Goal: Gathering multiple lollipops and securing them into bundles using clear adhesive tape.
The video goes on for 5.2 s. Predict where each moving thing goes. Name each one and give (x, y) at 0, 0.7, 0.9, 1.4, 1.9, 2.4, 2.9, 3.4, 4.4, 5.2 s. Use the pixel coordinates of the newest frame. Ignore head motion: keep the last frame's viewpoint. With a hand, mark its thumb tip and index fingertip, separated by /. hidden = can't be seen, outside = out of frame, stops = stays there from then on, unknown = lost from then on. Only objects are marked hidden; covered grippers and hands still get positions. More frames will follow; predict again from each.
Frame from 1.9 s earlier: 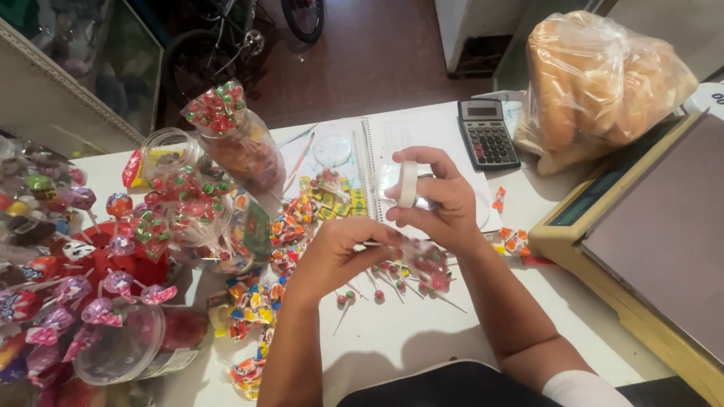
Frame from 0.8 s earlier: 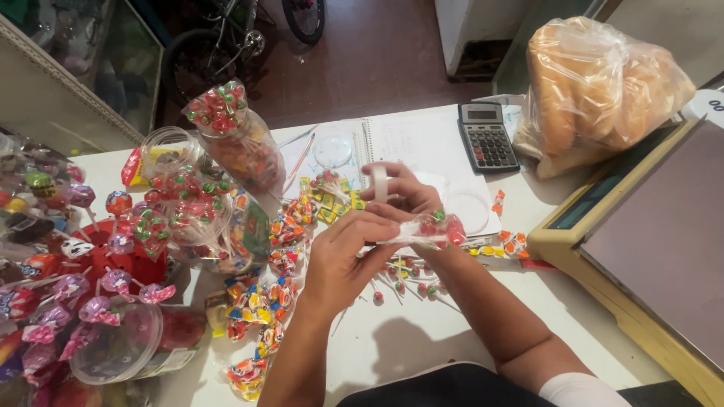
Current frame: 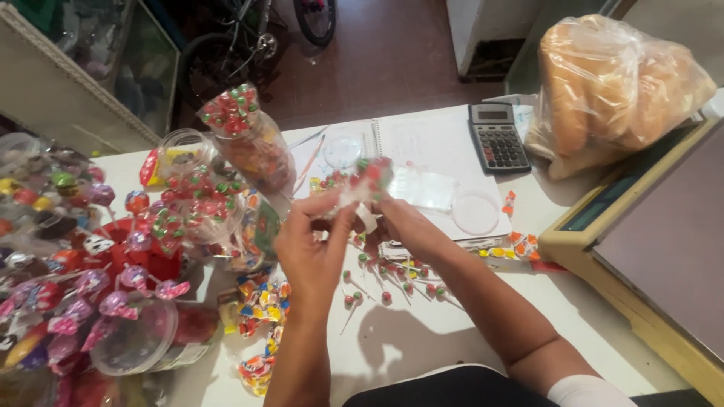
roll of clear tape: (365, 218) (359, 226) (371, 219) (376, 212) (387, 191) (393, 203) (398, 201) (387, 191) hidden (382, 197)
bundle of red and green lollipops: (361, 185) (333, 167) (355, 172) (372, 177) (378, 192) (412, 215) (420, 243) (417, 237) (388, 194) (368, 168)
left hand: (348, 204)/(334, 200) (323, 191)/(307, 188) (334, 196)/(327, 177) (345, 199)/(345, 180) (358, 205)/(367, 195) (372, 214)/(382, 206) (386, 242)/(387, 225) (383, 237)/(389, 221) (362, 210)/(356, 190) (347, 195)/(350, 181)
right hand: (363, 195)/(349, 221) (363, 246)/(357, 246) (373, 236)/(366, 245) (384, 228)/(377, 215) (399, 205)/(379, 204) (401, 228)/(390, 217) (413, 207)/(400, 209) (420, 178)/(374, 192) (376, 211)/(369, 193) (397, 196)/(385, 216)

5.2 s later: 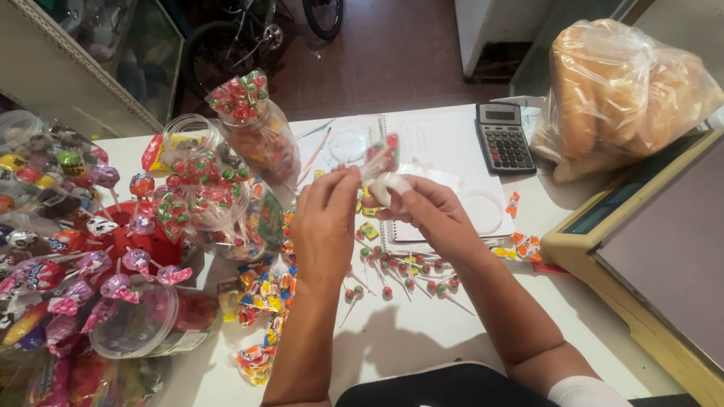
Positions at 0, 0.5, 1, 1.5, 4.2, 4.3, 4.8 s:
roll of clear tape: (391, 190) (402, 187) (408, 193) (408, 200) hidden hidden (446, 180)
bundle of red and green lollipops: (378, 161) (382, 167) (381, 184) (377, 208) hidden (361, 276) (354, 246)
left hand: (355, 187)/(359, 173) (366, 194)/(371, 183) (376, 204)/(368, 184) (379, 215)/(386, 196) (605, 134)/(606, 144) (339, 293)/(370, 285) (347, 258)/(316, 244)
right hand: (407, 189)/(393, 210) (425, 177)/(406, 196) (425, 184)/(410, 203) (419, 188)/(409, 207) (548, 308)/(540, 314) (551, 292)/(542, 300) (449, 204)/(440, 194)

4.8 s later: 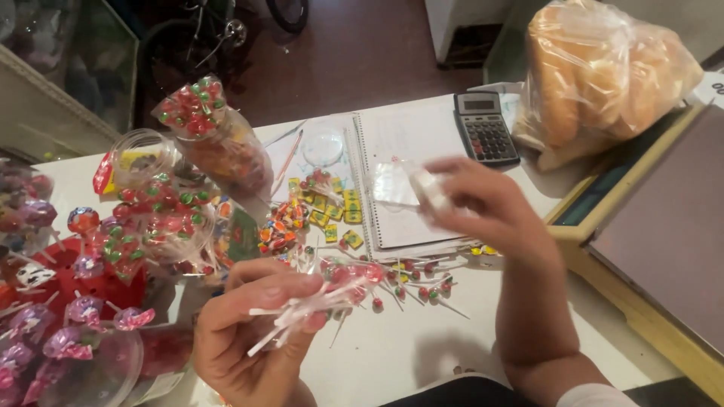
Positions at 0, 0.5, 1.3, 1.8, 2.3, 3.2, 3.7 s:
bundle of red and green lollipops: (328, 294) (330, 248) (371, 230) (377, 235) (414, 215) (395, 214) (351, 217)
left hand: (321, 309)/(280, 299) (318, 257)/(283, 237) (363, 245)/(349, 227) (387, 258)/(391, 238) (405, 251)/(396, 202) (392, 244)/(379, 194) (354, 244)/(321, 190)
right hand: (434, 219)/(423, 208) (413, 197)/(415, 175) (370, 238)/(370, 224) (382, 245)/(367, 215) (420, 219)/(405, 216) (405, 226)/(405, 181) (372, 231)/(370, 204)

